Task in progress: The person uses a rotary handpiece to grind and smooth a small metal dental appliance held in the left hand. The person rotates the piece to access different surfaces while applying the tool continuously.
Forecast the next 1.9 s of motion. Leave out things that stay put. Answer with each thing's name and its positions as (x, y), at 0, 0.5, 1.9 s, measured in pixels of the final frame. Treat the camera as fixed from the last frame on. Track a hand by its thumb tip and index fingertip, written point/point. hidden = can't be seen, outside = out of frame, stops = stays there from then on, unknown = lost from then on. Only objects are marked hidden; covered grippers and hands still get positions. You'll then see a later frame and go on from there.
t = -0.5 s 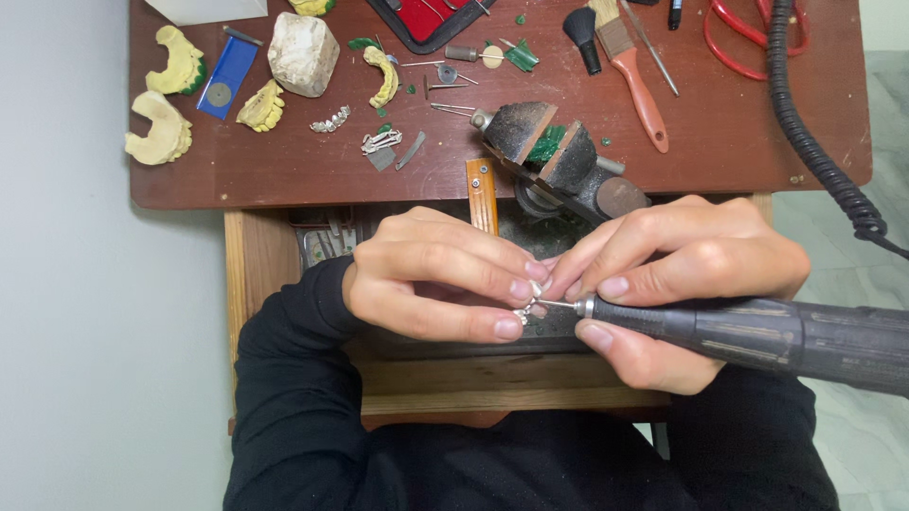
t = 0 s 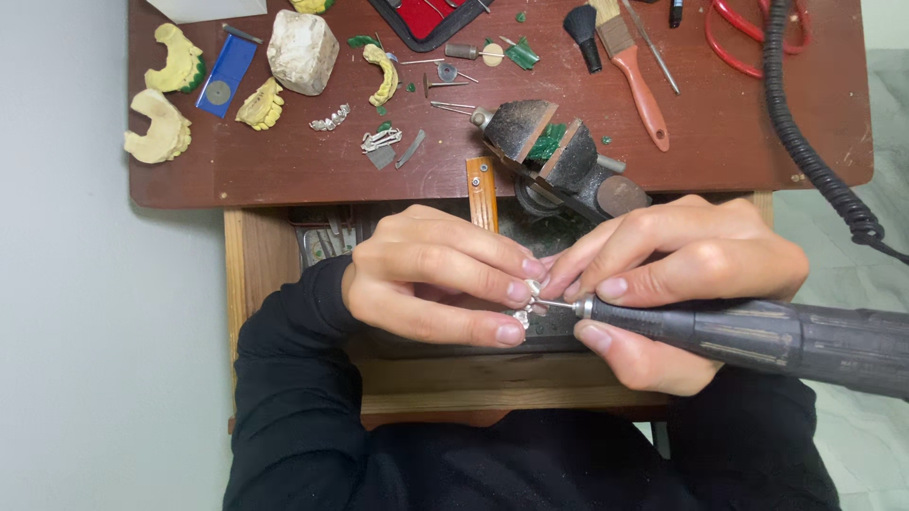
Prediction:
left hand: (525, 326)/(516, 325) (522, 327)/(517, 327) (506, 310)/(503, 308)
right hand: (587, 319)/(613, 298) (591, 318)/(619, 297) (602, 318)/(632, 296)

